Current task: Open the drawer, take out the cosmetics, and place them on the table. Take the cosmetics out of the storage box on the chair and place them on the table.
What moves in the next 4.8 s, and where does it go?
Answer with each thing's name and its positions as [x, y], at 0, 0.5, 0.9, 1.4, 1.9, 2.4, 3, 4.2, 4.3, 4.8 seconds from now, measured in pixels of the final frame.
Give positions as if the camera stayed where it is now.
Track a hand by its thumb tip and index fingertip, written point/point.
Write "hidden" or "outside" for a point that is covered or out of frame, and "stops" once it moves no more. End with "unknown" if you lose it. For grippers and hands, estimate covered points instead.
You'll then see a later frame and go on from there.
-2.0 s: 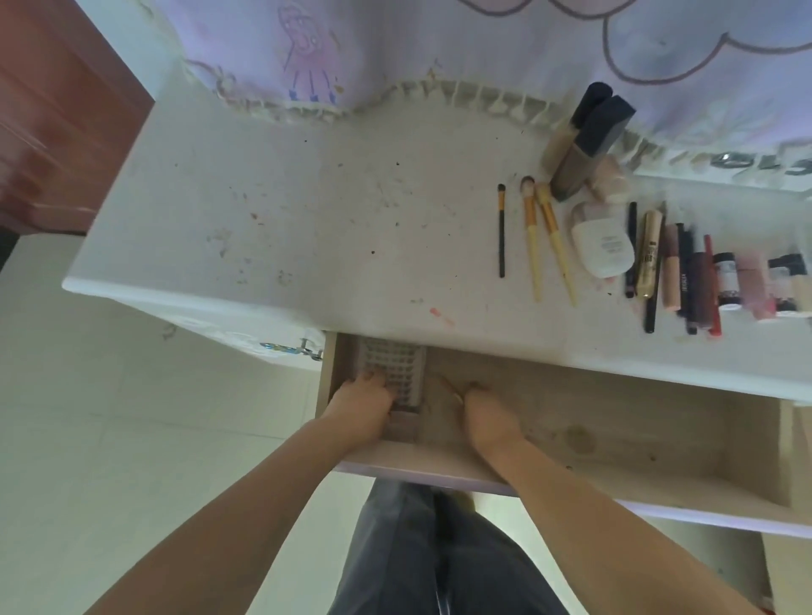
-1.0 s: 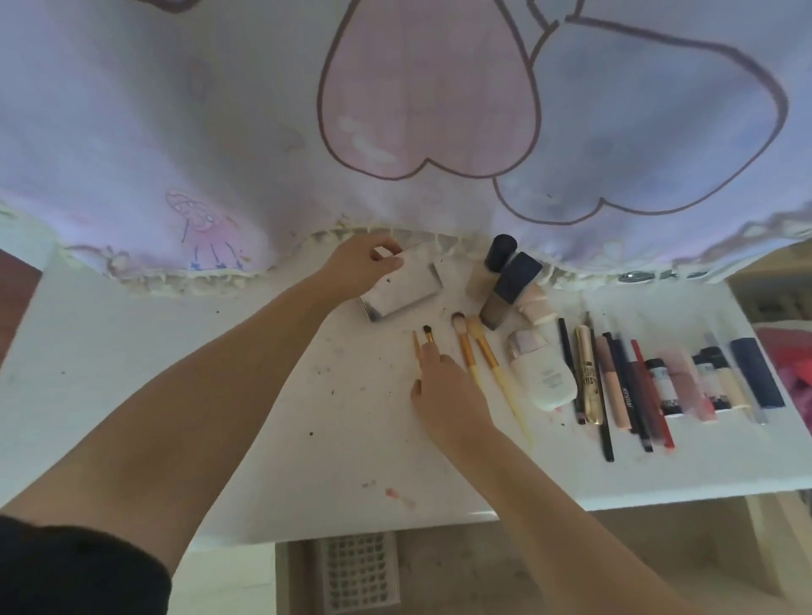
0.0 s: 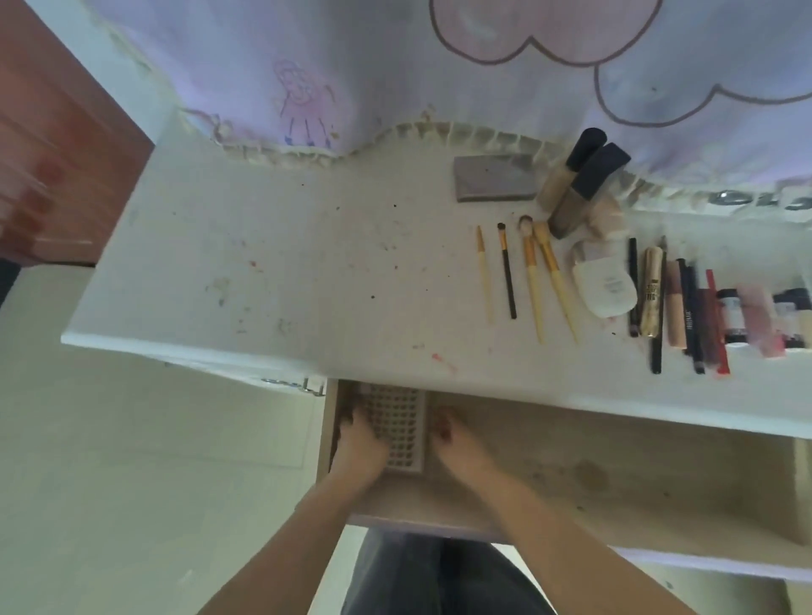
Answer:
wooden drawer with lilac front: [571, 479] [571, 479] [571, 479] [571, 479] [571, 479] [559, 473] [568, 468] [586, 462] stops
clear false eyelash tray: [393, 429] [422, 469] [422, 370] [424, 259] stops
left hand: [376, 431]/[362, 400] [382, 450]/[384, 457] [377, 350]/[375, 320] [396, 248]/[382, 218] [384, 304]/[371, 275] [397, 511]/[390, 536] [396, 482]/[386, 476] [540, 294]/[531, 286] [568, 283]/[554, 244] [641, 362]/[664, 310]
right hand: [430, 429]/[428, 420] [453, 431]/[448, 448] [462, 345]/[461, 311] [456, 256]/[471, 232] [498, 325]/[485, 317] [633, 542]/[626, 562] [648, 521]/[632, 508] [636, 301]/[621, 285] [641, 281]/[633, 246] [706, 403]/[752, 353]

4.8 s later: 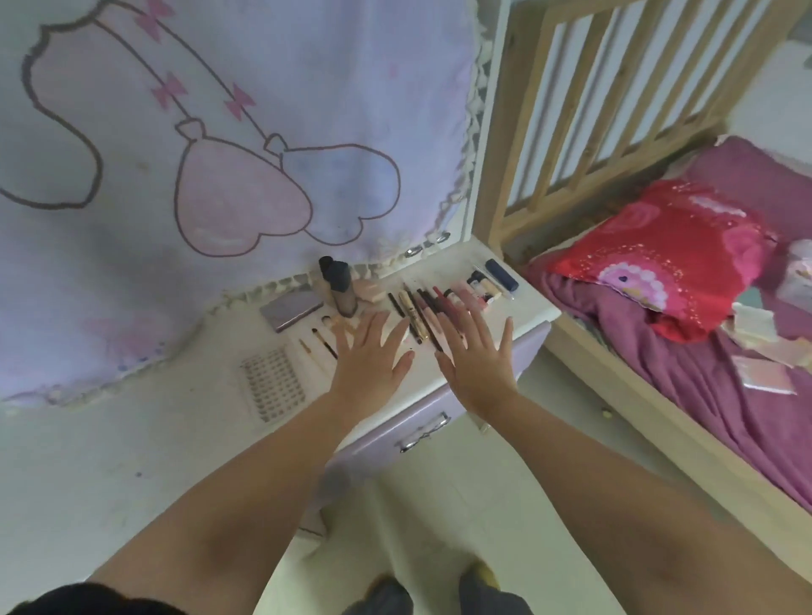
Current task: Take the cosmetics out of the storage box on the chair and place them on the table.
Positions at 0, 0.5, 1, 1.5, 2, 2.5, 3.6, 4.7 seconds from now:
left hand: [407, 353]/[402, 323] [568, 499]/[594, 456] outside unknown
right hand: [441, 352]/[447, 317] [618, 574]/[657, 544] outside unknown

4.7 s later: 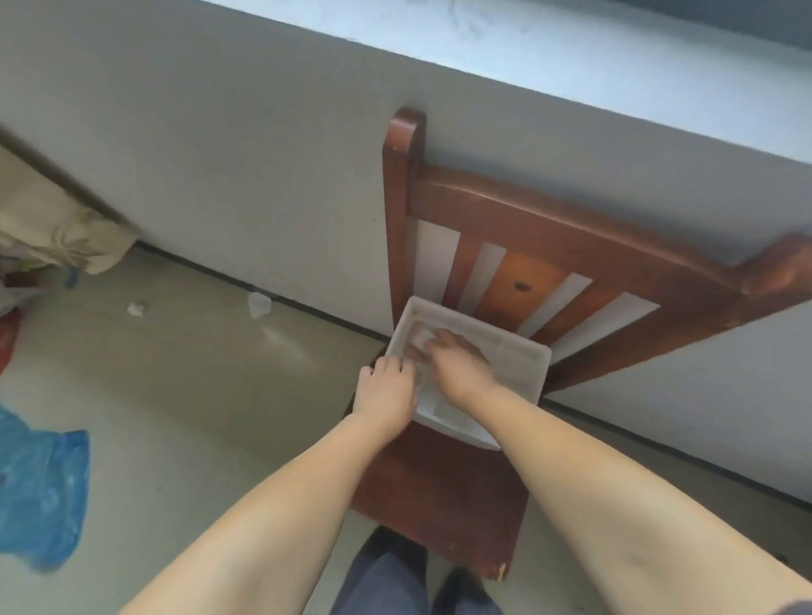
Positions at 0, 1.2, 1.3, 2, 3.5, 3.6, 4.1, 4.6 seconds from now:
small round white jar: hidden [397, 603] outside hidden hidden hidden hidden hidden
pink square blush compact: [417, 351] [451, 527] [432, 606] outside hidden hidden hidden hidden
small translucent case: [424, 337] [440, 472] [420, 535] hidden hidden hidden hidden hidden
left hand: [412, 384]/[408, 363] [385, 534]/[374, 489] [364, 607]/[347, 561] outside unknown
right hand: [430, 358]/[425, 345] [446, 489]/[437, 455] [436, 555]/[417, 515] outside unknown

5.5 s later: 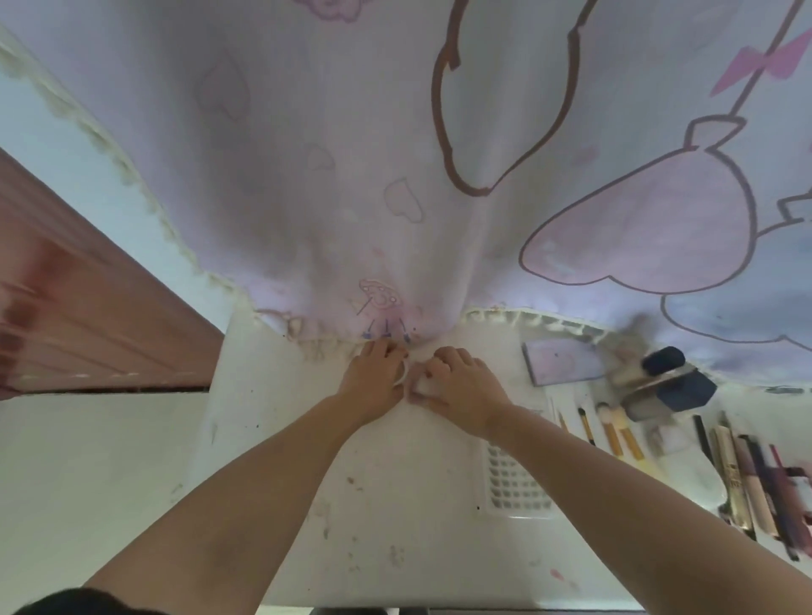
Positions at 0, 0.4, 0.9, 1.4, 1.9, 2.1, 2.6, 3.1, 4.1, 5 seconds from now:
pink square blush compact: [416, 384] [435, 384] [435, 384] [435, 384] [435, 384] hidden hidden hidden hidden hidden
small translucent case: [428, 378] [479, 345] [480, 349] [480, 349] [480, 349] hidden hidden hidden hidden hidden
left hand: [404, 380]/[405, 347] [411, 392]/[409, 341] [416, 384]/[413, 339] [451, 433]/[457, 380] outside outside unknown
right hand: [419, 391]/[428, 365] [477, 361]/[481, 344] [485, 366]/[488, 349] [507, 460]/[537, 412] outside outside unknown

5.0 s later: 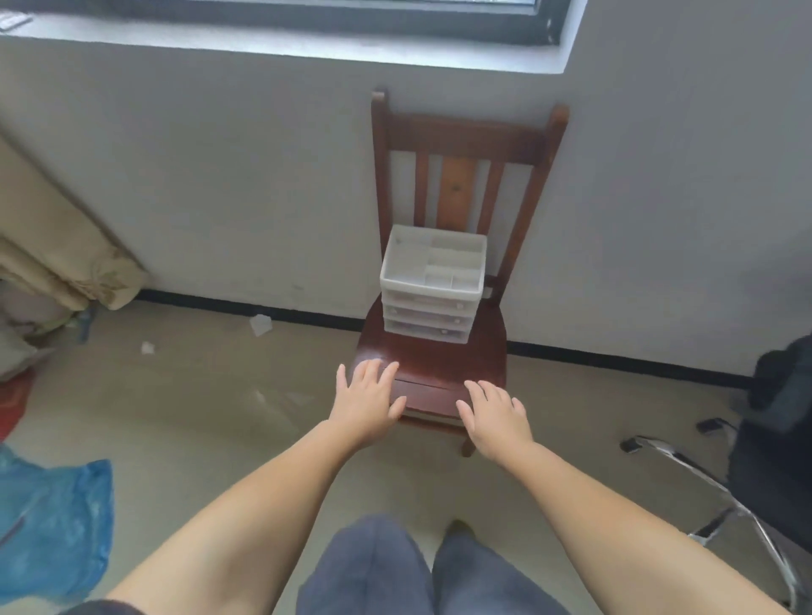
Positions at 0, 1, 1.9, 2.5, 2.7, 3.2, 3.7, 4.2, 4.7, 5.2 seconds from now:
clear plastic organizer drawer: [426, 331] [436, 325] [425, 325] [425, 325] [424, 325] [430, 325] [428, 322] [399, 326] [399, 326] hidden
dark eyeshadow palette: hidden hidden hidden [409, 318] [401, 350] [410, 338] [405, 311] [369, 334] outside hidden
clear square case with pink powder: hidden hidden [437, 320] [435, 317] [428, 352] [436, 344] [434, 316] [407, 319] [301, 520] outside
left hand: [401, 393]/[392, 358] [383, 304]/[404, 279] [397, 330]/[415, 308] [406, 336]/[416, 302] [398, 374]/[404, 347] [407, 356]/[414, 330] [399, 327]/[408, 307] [373, 351]/[359, 323] outside/[225, 600] unknown
right hand: [461, 399]/[468, 380] [428, 323]/[428, 314] [440, 322]/[441, 317] [431, 330]/[440, 308] [425, 367]/[429, 338] [438, 357]/[439, 338] [436, 330]/[437, 313] [415, 327]/[395, 303] [322, 520]/[274, 512] unknown

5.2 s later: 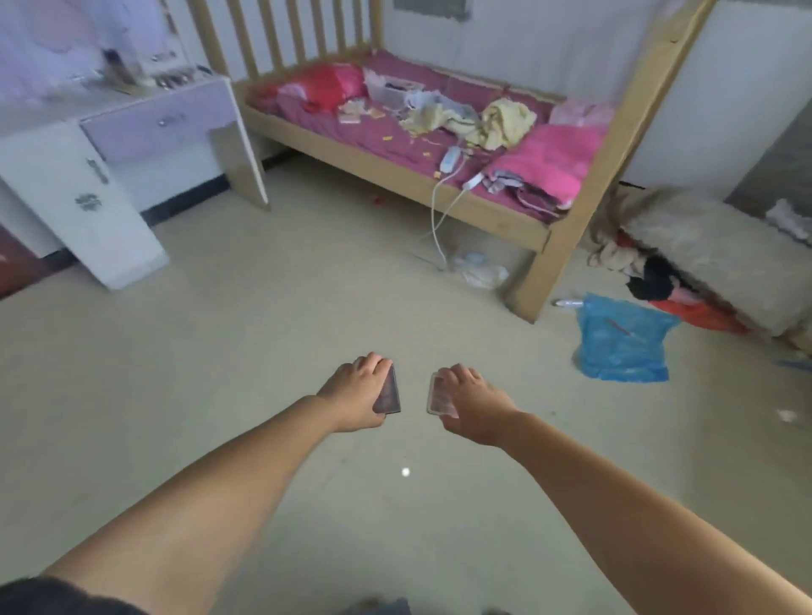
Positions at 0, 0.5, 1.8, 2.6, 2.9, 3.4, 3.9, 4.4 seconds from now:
dark eyeshadow palette: [387, 392] [222, 297] [41, 120] [25, 90] [35, 97] [27, 94] [27, 94] hidden
clear square case with pink powder: [440, 396] [275, 295] [92, 130] [54, 97] [59, 104] [62, 102] [62, 102] hidden
left hand: [383, 409]/[388, 366] [233, 321]/[224, 291] [59, 143]/[40, 124] [40, 109]/[32, 98] [49, 115]/[46, 106] [44, 95]/[45, 87] [127, 68]/[136, 64] [184, 138]/[205, 134]
right hand: [443, 411]/[440, 369] [284, 306]/[271, 281] [102, 138]/[90, 128] [62, 103]/[57, 97] [67, 108]/[61, 105] [55, 85]/[60, 83] [136, 71]/[151, 69] [180, 150]/[201, 146]

